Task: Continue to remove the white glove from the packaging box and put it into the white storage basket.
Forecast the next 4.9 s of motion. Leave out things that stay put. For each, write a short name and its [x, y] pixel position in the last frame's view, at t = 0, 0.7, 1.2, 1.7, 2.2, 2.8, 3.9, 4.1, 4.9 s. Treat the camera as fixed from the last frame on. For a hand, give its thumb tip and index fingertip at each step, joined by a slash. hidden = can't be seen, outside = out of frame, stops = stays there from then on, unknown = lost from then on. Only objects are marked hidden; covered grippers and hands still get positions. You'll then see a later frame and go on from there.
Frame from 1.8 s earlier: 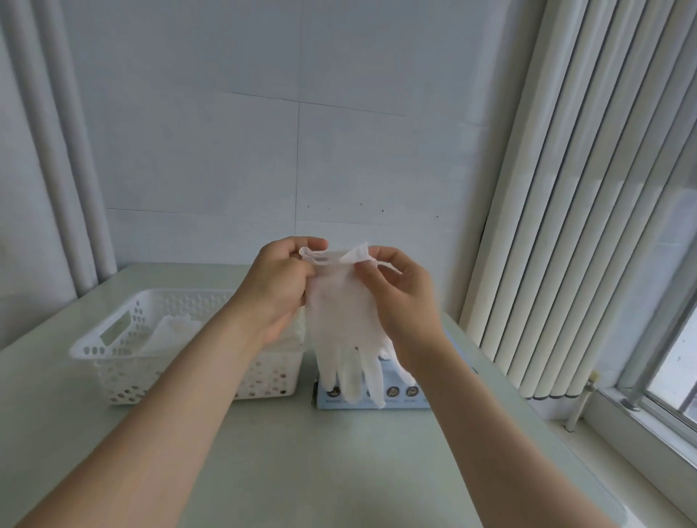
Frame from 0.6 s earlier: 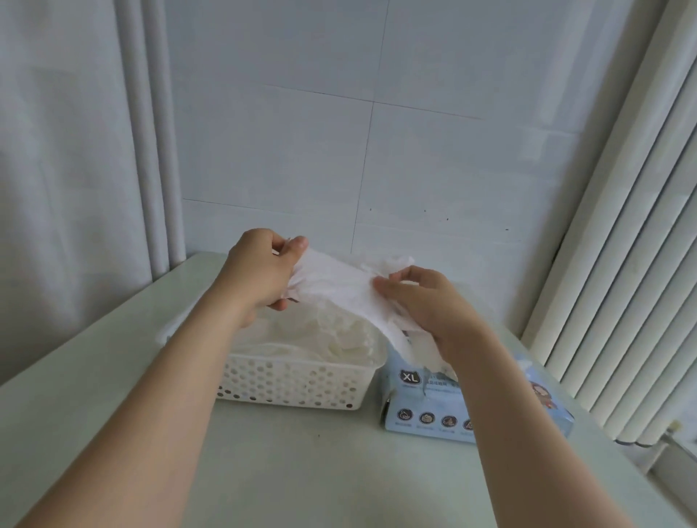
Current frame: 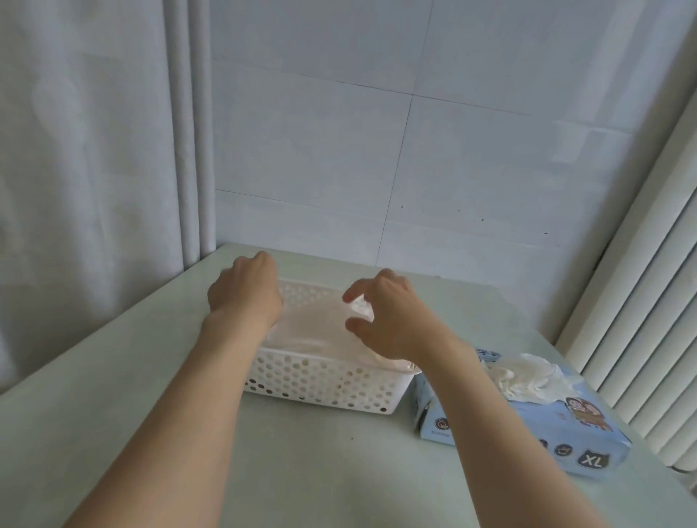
white disposable glove: [322, 327] [344, 343] [381, 361] stops
white disposable glove: [527, 378] [527, 378] [527, 378] [527, 378] [556, 357] [582, 339] [550, 372] [519, 352] [469, 347]
left hand: [272, 293]/[265, 278] [325, 368]/[332, 326] [376, 302]/[369, 301] [502, 375]/[495, 347] [497, 384]/[499, 319] [486, 381]/[487, 377] [494, 283]/[501, 245] [471, 260]/[472, 265] [440, 263]/[437, 259]
right hand: [350, 320]/[345, 291] [359, 351]/[354, 333] [449, 304]/[425, 304] [550, 370]/[505, 353] [535, 289]/[536, 317] [588, 258]/[563, 267] [496, 261]/[483, 295] [489, 255]/[457, 295] [448, 308]/[457, 302]

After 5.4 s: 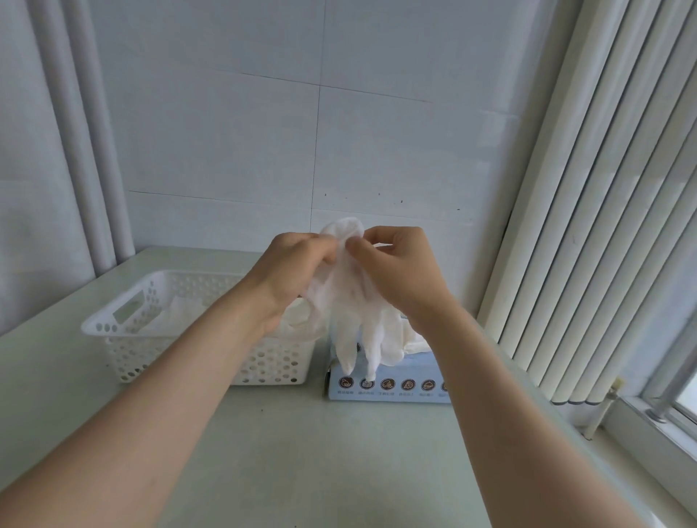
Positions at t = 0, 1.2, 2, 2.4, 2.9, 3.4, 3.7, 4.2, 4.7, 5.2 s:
white disposable glove: [351, 299] [287, 284] [243, 313] [248, 316] [224, 313] stops
white disposable glove: [414, 340] [414, 340] [414, 340] [414, 340] [414, 340] [418, 336] [437, 329] [464, 324] [441, 339] [428, 335]
left hand: [336, 253]/[349, 269] [244, 237]/[254, 248] [235, 314]/[239, 295] [243, 312]/[246, 307] [360, 303]/[388, 286] [406, 345]/[395, 317] [403, 351]/[412, 319] [401, 350]/[393, 349] [376, 324]/[394, 312] [402, 272]/[413, 287]
right hand: [356, 241]/[351, 261] [327, 255]/[328, 258] [253, 329]/[253, 303] [255, 316]/[263, 302] [443, 299]/[411, 291] [416, 321]/[411, 319] [449, 292]/[430, 293] [515, 275]/[487, 275] [425, 275]/[429, 277] [425, 277]/[431, 267]

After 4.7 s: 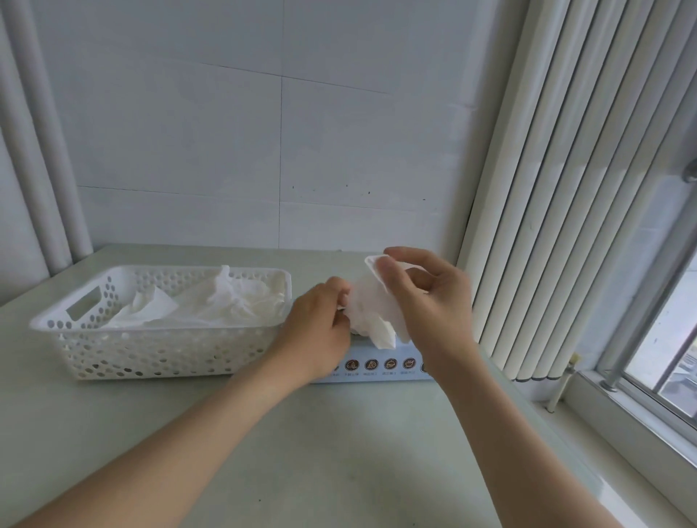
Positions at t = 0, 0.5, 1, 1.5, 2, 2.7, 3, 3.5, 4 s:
white disposable glove: [376, 305] [365, 302] [341, 302] [325, 344] [282, 320] [226, 281] [203, 294] [182, 304] [202, 311]
left hand: [339, 308]/[355, 296] [357, 255]/[369, 269] [308, 244]/[331, 255] [332, 246]/[361, 284] [290, 229]/[296, 251] [184, 216]/[185, 236] [151, 247]/[136, 269] [192, 285]/[196, 279] [211, 334]/[217, 303]
right hand: [379, 256]/[383, 259] [378, 257]/[386, 250] [376, 272]/[369, 277] [344, 289]/[329, 257] [317, 307]/[317, 305] [261, 253]/[270, 253] [248, 265]/[252, 254] [200, 311]/[220, 290] [199, 324]/[232, 316]

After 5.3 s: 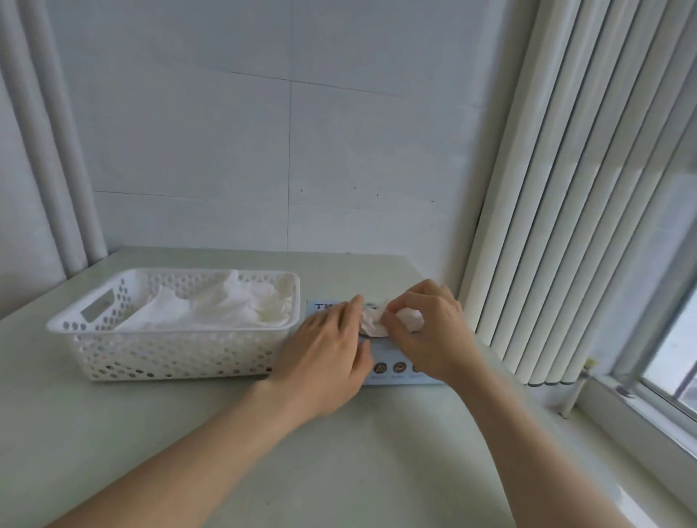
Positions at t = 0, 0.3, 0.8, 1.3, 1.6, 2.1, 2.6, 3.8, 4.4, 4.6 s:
white disposable glove: [383, 320] [388, 314] [412, 301] [414, 307] [395, 344] [369, 335] [380, 356] [228, 299] [226, 312] [228, 316]
left hand: [366, 336]/[359, 291] [364, 343]/[371, 297] [371, 341]/[365, 330] [367, 336]/[364, 321] [374, 290]/[392, 308] [354, 289]/[353, 304] [358, 267]/[364, 295] [156, 259]/[145, 270] [214, 330]/[227, 300] [215, 332]/[220, 308]
right hand: [386, 316]/[385, 315] [408, 288]/[399, 294] [469, 253]/[455, 263] [433, 237]/[423, 256] [390, 269]/[382, 273] [392, 282]/[376, 294] [372, 292]/[367, 292] [240, 269]/[253, 267] [236, 332]/[219, 293] [244, 333]/[226, 303]

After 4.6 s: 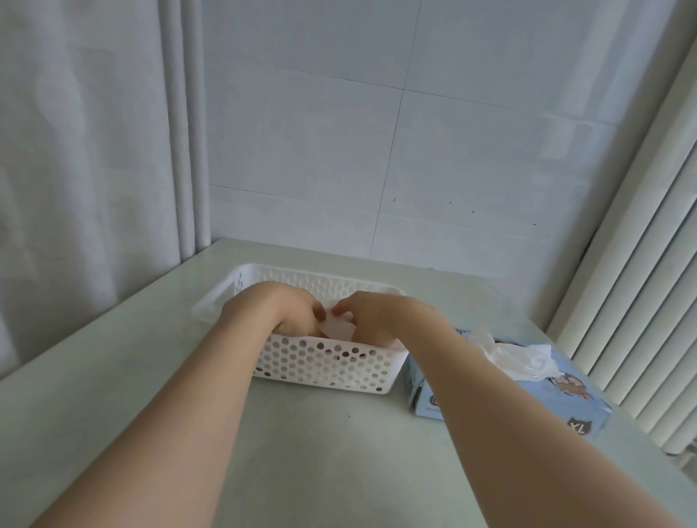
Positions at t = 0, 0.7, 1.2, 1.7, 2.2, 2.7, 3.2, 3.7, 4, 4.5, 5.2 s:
white disposable glove: [335, 324] [322, 314] [322, 314] [322, 314] [322, 314] [322, 314] [322, 314] [322, 314] [322, 314] [322, 314] hidden
white disposable glove: [521, 360] [521, 360] [545, 371] [590, 370] outside [646, 385] [655, 407] [609, 411] [622, 432] [563, 392] [434, 299]
left hand: [328, 341]/[326, 314] [447, 295]/[466, 278] [506, 380]/[488, 343] [497, 382]/[481, 370] [504, 382]/[483, 374] [519, 304]/[509, 298] [531, 311]/[524, 321] [469, 287]/[476, 302] [518, 294]/[506, 311] [477, 283]/[441, 313] [365, 230]/[362, 253]
right hand: [352, 345]/[331, 310] [524, 319]/[490, 309] [519, 352]/[513, 352] [584, 319]/[572, 323] [648, 304]/[640, 305] [576, 311]/[579, 307] [539, 315]/[529, 312] [536, 316]/[496, 329] [525, 322]/[488, 344] [529, 319]/[515, 354] [432, 281]/[435, 282]

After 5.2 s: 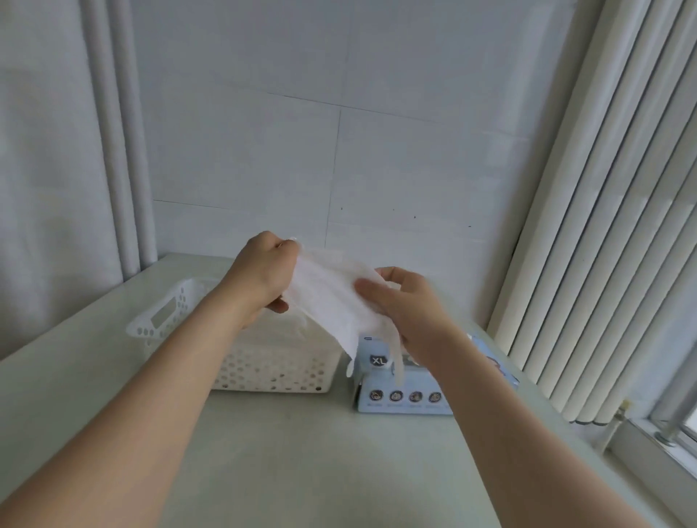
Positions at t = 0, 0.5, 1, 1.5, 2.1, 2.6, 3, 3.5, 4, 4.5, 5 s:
white disposable glove: [335, 300] [263, 322] [267, 323] [281, 330] stops
white disposable glove: hidden [445, 349] [445, 349] [445, 349] [445, 349] [441, 348] [453, 345] [505, 337] [463, 378] [442, 364] [434, 390]
left hand: [295, 241]/[293, 263] [200, 306]/[197, 274] [263, 337]/[263, 330] [271, 302]/[273, 300] [412, 362]/[406, 354] [419, 368]/[402, 354] [420, 368]/[431, 333] [426, 377]/[409, 365] [416, 311]/[432, 305] [418, 298]/[424, 310] [414, 288]/[413, 307]
right hand: [358, 284]/[364, 285] [307, 296]/[315, 277] [289, 350]/[282, 322] [287, 306]/[292, 298] [457, 350]/[439, 333] [451, 327]/[441, 331] [476, 312]/[464, 319] [545, 295]/[533, 297] [470, 303]/[464, 304] [445, 315]/[442, 299] [432, 310]/[423, 317]

